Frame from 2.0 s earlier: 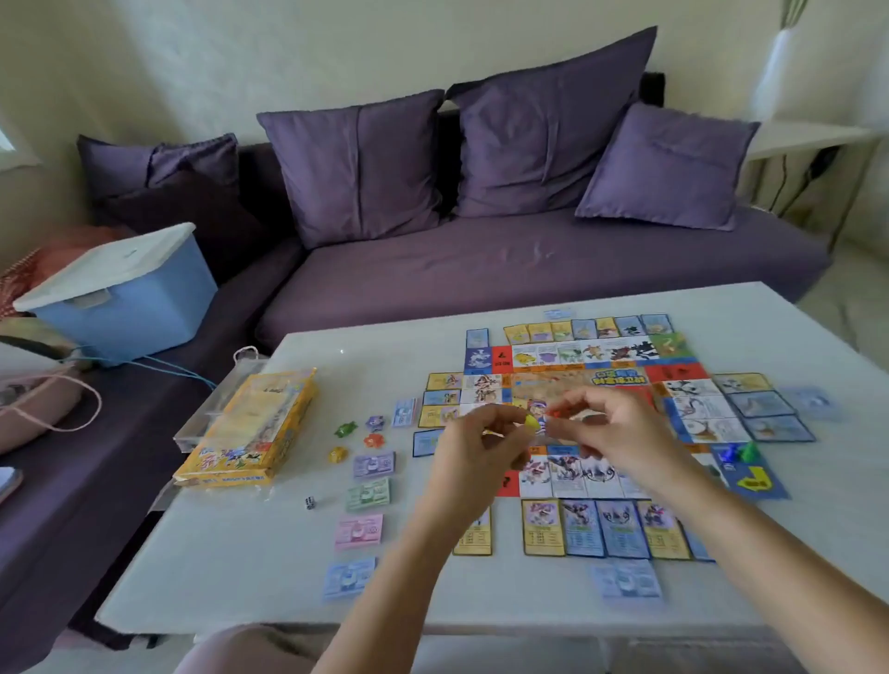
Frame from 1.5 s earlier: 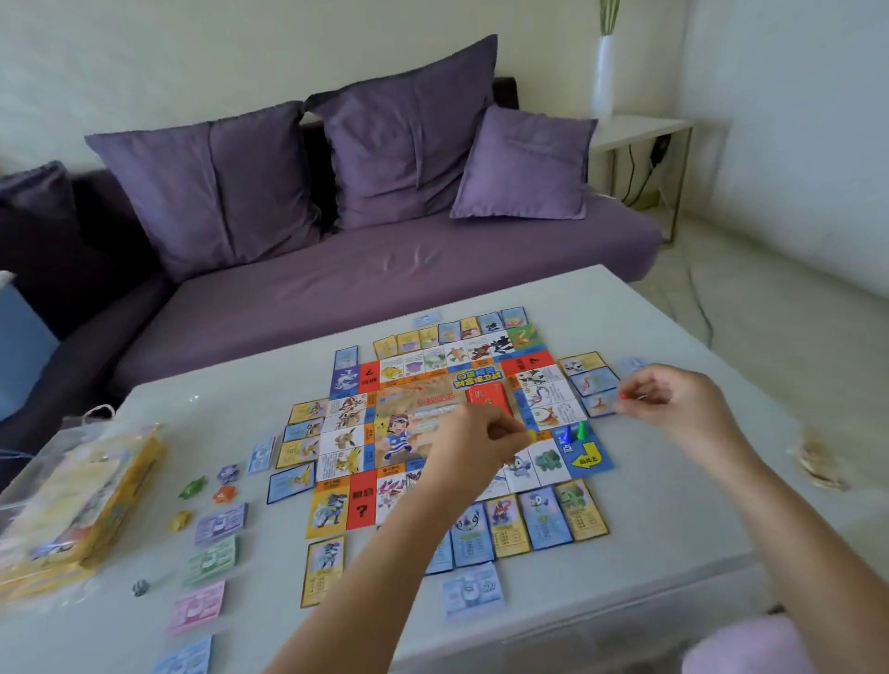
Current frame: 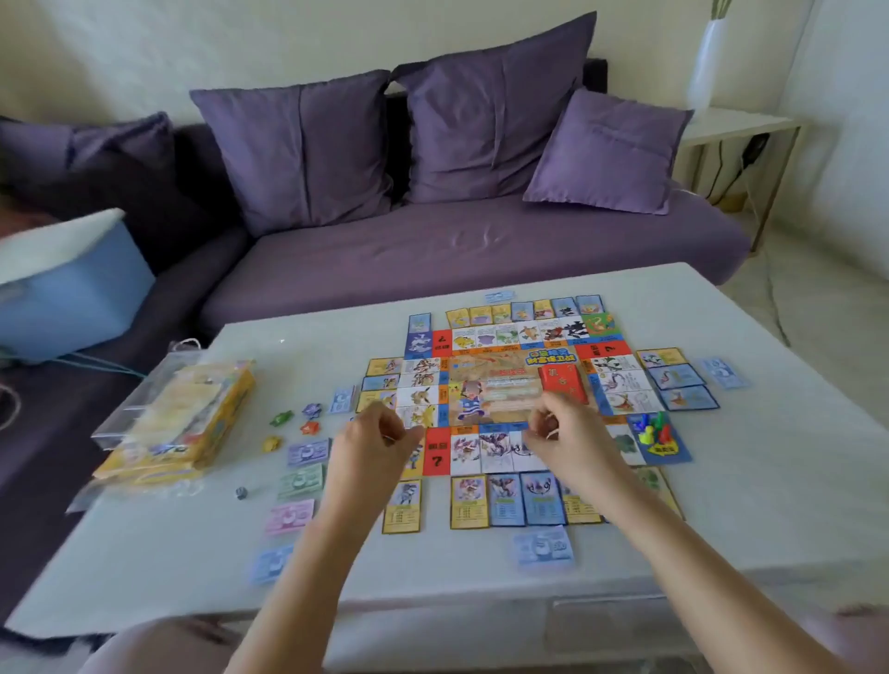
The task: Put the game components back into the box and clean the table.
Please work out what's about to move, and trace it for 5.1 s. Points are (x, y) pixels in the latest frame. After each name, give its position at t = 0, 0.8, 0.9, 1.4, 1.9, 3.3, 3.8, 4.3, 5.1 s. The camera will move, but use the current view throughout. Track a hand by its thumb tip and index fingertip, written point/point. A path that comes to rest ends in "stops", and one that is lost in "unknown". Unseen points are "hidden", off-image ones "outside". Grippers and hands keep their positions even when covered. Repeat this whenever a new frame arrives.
clear plastic tray: (156, 400) (156, 400) (156, 400) (156, 400) (156, 400) (164, 408) (84, 421) (52, 455) (185, 397)
yellow instruction booklet: (178, 410) (178, 410) (178, 410) (178, 410) (178, 410) (178, 410) (174, 425) (201, 423) (145, 400)
small die: (240, 492) (357, 464) (375, 459) (582, 413) (655, 447) hidden hidden hidden hidden
left hand: (417, 425)/(401, 435) (318, 478)/(321, 479) (365, 473)/(373, 472) (534, 424)/(541, 431) (537, 419)/(525, 431) (114, 437)/(102, 441) outside outside (101, 417)/(120, 404)
right hand: (526, 436)/(534, 435) (385, 480)/(373, 462) (387, 486)/(372, 459) (582, 430)/(584, 417) (653, 454)/(666, 453) (225, 382)/(226, 388) (166, 447)/(181, 386) (212, 411)/(223, 397) (156, 378)/(197, 315)

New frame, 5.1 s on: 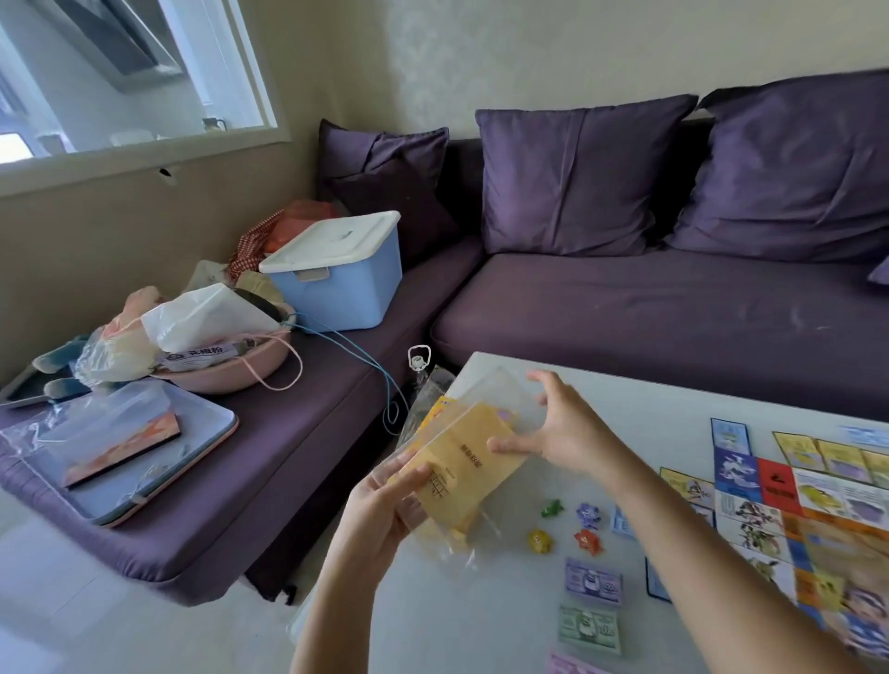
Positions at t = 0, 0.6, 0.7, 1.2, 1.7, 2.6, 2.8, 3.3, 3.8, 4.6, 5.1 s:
yellow game box: (442, 514) (442, 514) (455, 470) (476, 462) (493, 420) (483, 489) (482, 493) (502, 520) (520, 493) (532, 489) (565, 498)
clear plastic tray: (469, 445) (585, 358) (597, 367) (640, 351) (695, 317) outside outside outside hidden outside outside
yellow instruction booklet: (465, 461) (588, 363) (600, 371) (640, 351) (683, 307) (864, 406) (850, 456) (827, 326) outside (826, 392) (887, 437)
left hand: (433, 473)/(440, 454) (488, 434)/(414, 416) (502, 456)/(427, 409) (526, 464)/(454, 388) (517, 500)/(474, 351) (520, 598)/(464, 388) (515, 602)/(471, 391) (529, 613)/(510, 414) (552, 611)/(503, 391) (557, 609)/(532, 378) (584, 639)/(582, 386)
right hand: (486, 444)/(522, 373) (590, 367)/(600, 353) (602, 374)/(613, 358) (643, 352)/(654, 339) (689, 311)/(701, 280) (883, 440)/(838, 334) (860, 467)/(802, 367) (853, 348)/(781, 275) outside/(873, 327) (810, 394)/(798, 327) (855, 438)/(841, 355)

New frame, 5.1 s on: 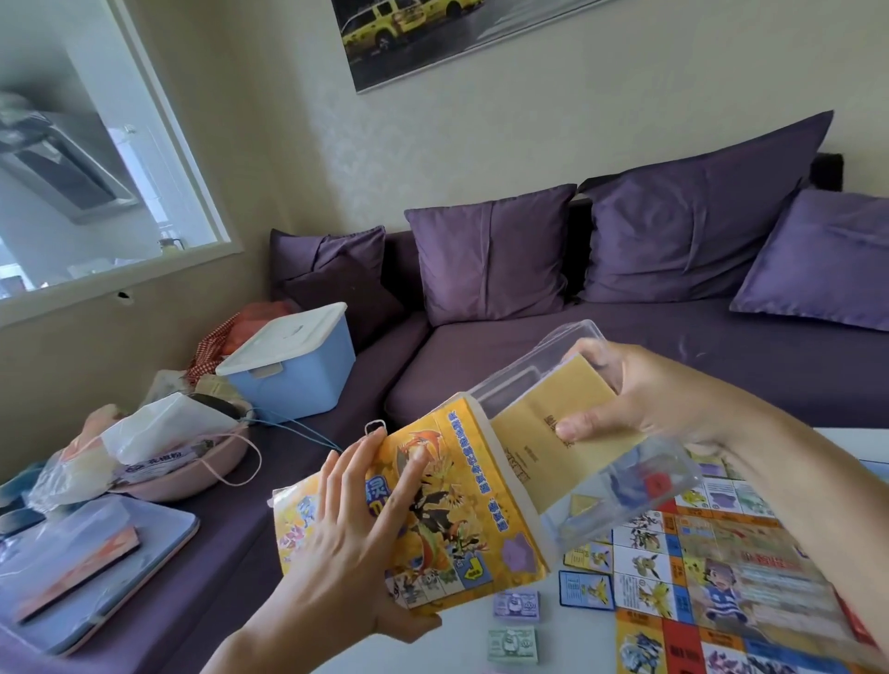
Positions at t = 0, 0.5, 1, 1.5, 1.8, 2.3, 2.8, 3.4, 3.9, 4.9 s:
yellow game box: (414, 511) (427, 514) (416, 429) (417, 438) (422, 446) (376, 421) (332, 556) (321, 639) (319, 664) (333, 661)
clear plastic tray: (576, 438) (566, 464) (568, 415) (550, 415) hidden hidden hidden hidden hidden hidden
yellow instruction booklet: (558, 435) (549, 452) (565, 408) (541, 420) hidden hidden hidden hidden hidden hidden
left hand: (448, 618)/(420, 434) (459, 627)/(438, 434) (330, 419)/(322, 431) (333, 446)/(365, 454) (347, 449)/(377, 456) (310, 454)/(334, 449) (281, 544)/(215, 511) (291, 616)/(246, 584) (243, 616)/(265, 641) (282, 591)/(302, 579)
right hand: (553, 439)/(555, 391) (525, 472)/(511, 421) (535, 400)/(527, 379) (524, 406)/(529, 325) (487, 391)/(492, 322) (426, 403)/(517, 434) (363, 499)/(368, 482) (353, 551)/(343, 512) (336, 593)/(338, 562) (348, 550)/(339, 564)

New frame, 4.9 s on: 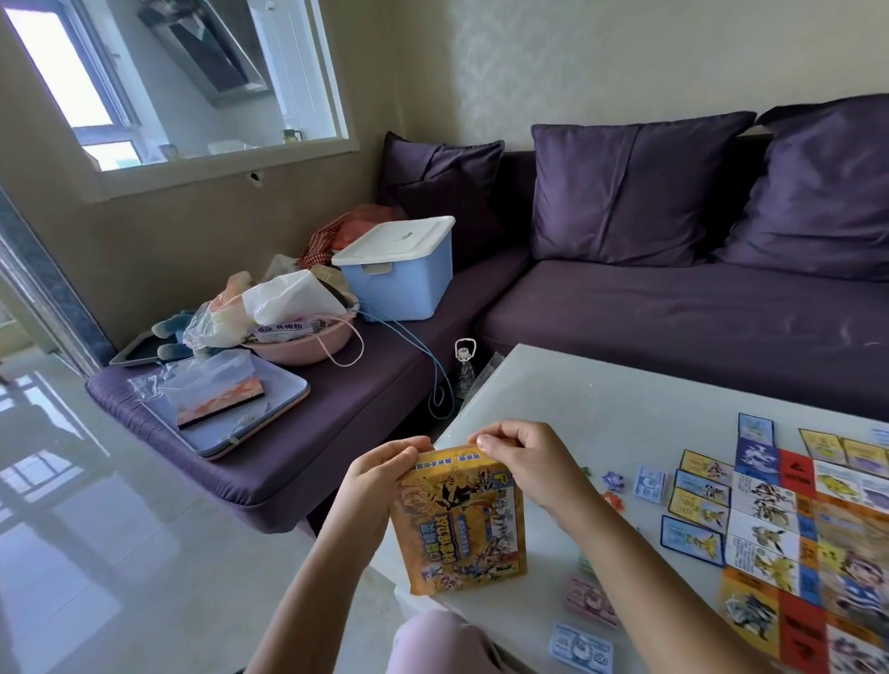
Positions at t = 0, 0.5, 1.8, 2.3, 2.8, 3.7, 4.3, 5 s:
yellow game box: (458, 521) (463, 480) (488, 431) (488, 433) (511, 406) (554, 367) stops
clear plastic wrapper: hidden hidden (403, 365) (460, 351) (462, 341) (547, 325) outside outside
left hand: (414, 452)/(431, 447) (370, 412)/(409, 420) (393, 394)/(395, 396) (442, 391)/(447, 391) (452, 380)/(454, 377) (532, 365)/(526, 370) outside outside
right hand: (479, 433)/(468, 444) (487, 469)/(495, 446) (511, 412)/(511, 418) (546, 439)/(498, 417) (541, 421)/(546, 398) (591, 384)/(601, 374) outside unknown

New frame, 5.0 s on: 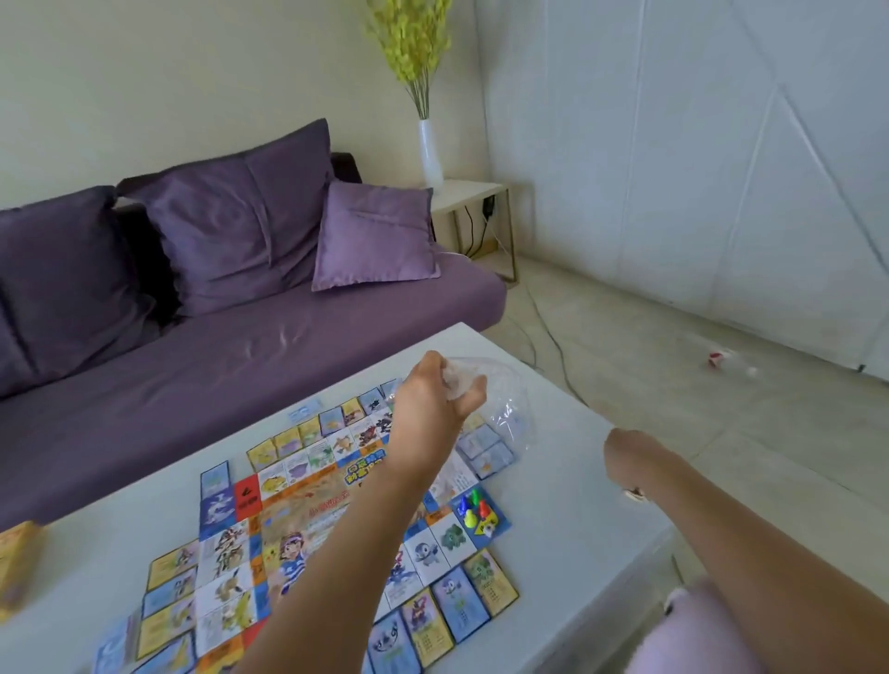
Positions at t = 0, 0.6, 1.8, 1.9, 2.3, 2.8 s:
clear plastic wrapper: (489, 403) (247, 500) hidden hidden outside hidden
crumpled beige scrap: (635, 493) (44, 534) hidden hidden hidden hidden
left hand: (481, 373)/(449, 379) (266, 437)/(230, 395) unknown
right hand: (625, 464)/(631, 477) (265, 428)/(273, 385) unknown

